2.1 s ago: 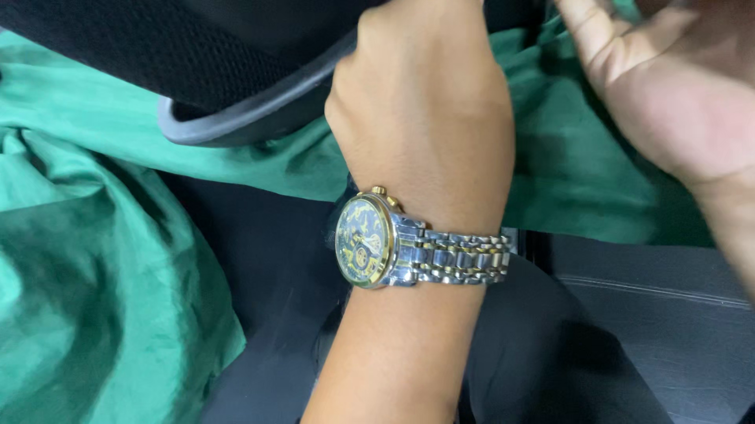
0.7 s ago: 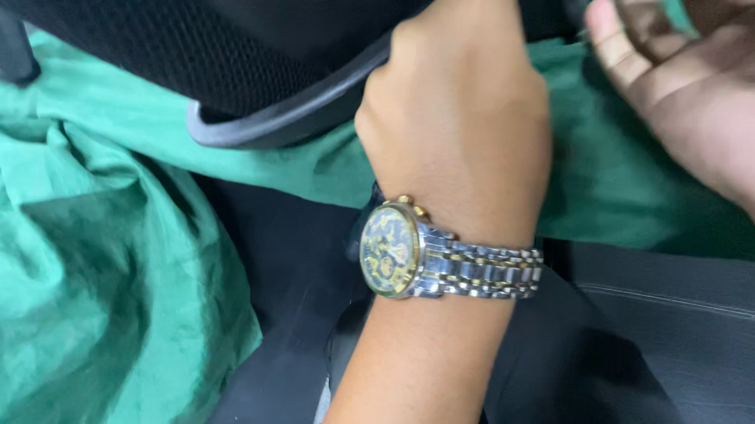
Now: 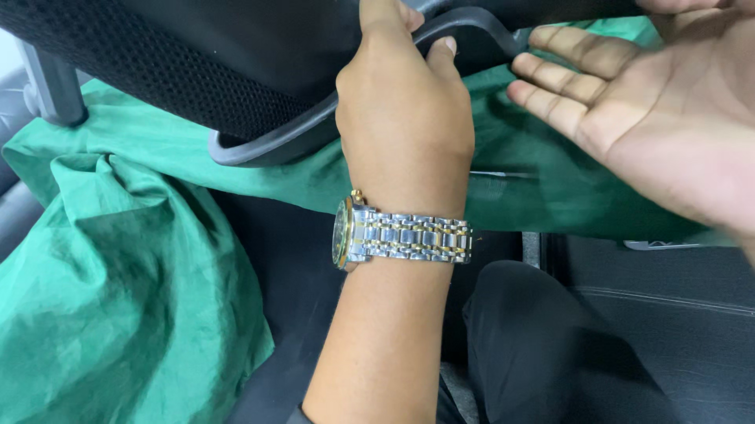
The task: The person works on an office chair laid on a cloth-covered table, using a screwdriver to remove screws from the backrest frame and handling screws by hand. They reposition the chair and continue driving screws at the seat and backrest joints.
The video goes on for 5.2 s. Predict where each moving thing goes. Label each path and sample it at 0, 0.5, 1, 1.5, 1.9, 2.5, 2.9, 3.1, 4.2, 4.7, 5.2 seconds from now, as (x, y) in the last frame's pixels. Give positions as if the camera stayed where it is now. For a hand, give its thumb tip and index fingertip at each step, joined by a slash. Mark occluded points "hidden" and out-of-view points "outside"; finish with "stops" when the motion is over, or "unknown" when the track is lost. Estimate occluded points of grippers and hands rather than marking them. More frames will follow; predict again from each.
black-handled screwdriver: hidden hidden hidden (444, 209) (504, 198) (511, 201) (488, 186) (477, 180) (465, 166) (467, 157) (480, 162)
black mesh office chair: (277, 53) (277, 53) (277, 53) (277, 53) (277, 53) (277, 53) (277, 53) (277, 53) (277, 53) (302, 87) outside
left hand: (442, 37)/(401, 4) (438, 36)/(404, 2) (442, 37)/(419, 33) outside/(390, 33) outside (434, 72)/(470, 56) (432, 58)/(470, 46) (433, 55)/(473, 48) (447, 43)/(489, 62) (189, 52)/(178, 86) outside
right hand: outside/(555, 26) outside/(575, 7) outside (481, 302)/(491, 196) (532, 277)/(543, 173) (529, 276)/(537, 184) (500, 254)/(511, 177) (493, 250)/(484, 174) (498, 224)/(434, 233) (536, 197)/(445, 191) (479, 215)/(474, 214)

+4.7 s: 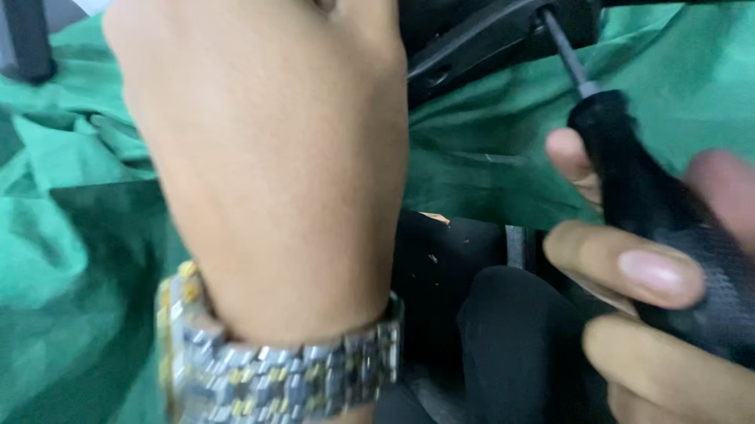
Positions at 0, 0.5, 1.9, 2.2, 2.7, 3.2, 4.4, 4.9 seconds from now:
black-handled screwdriver: (606, 127) (616, 135) outside outside outside outside outside outside
black mesh office chair: (436, 24) outside outside outside outside outside outside outside
right hand: (692, 175)/(575, 166) (641, 190)/(602, 194) outside outside outside outside outside/(622, 13) outside

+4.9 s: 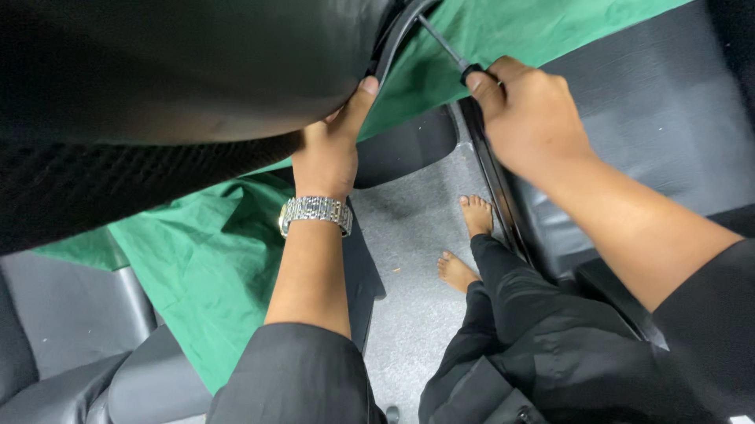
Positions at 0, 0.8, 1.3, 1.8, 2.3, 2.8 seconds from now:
black-handled screwdriver: (472, 74) (454, 90) (455, 89) (459, 85) (465, 83) (469, 82)
black mesh office chair: (224, 71) (200, 60) (177, 56) (178, 53) (158, 15) (171, 13)
left hand: (374, 86)/(367, 97) (367, 84)/(367, 79) (369, 81)/(369, 88) (370, 78)/(367, 83) (383, 88)/(351, 68) (417, 37)/(434, 40)
right hand: (479, 73)/(485, 97) (457, 89)/(439, 115) (455, 100)/(445, 114) (457, 105)/(470, 104) (470, 93)/(475, 101) (476, 82)/(468, 101)

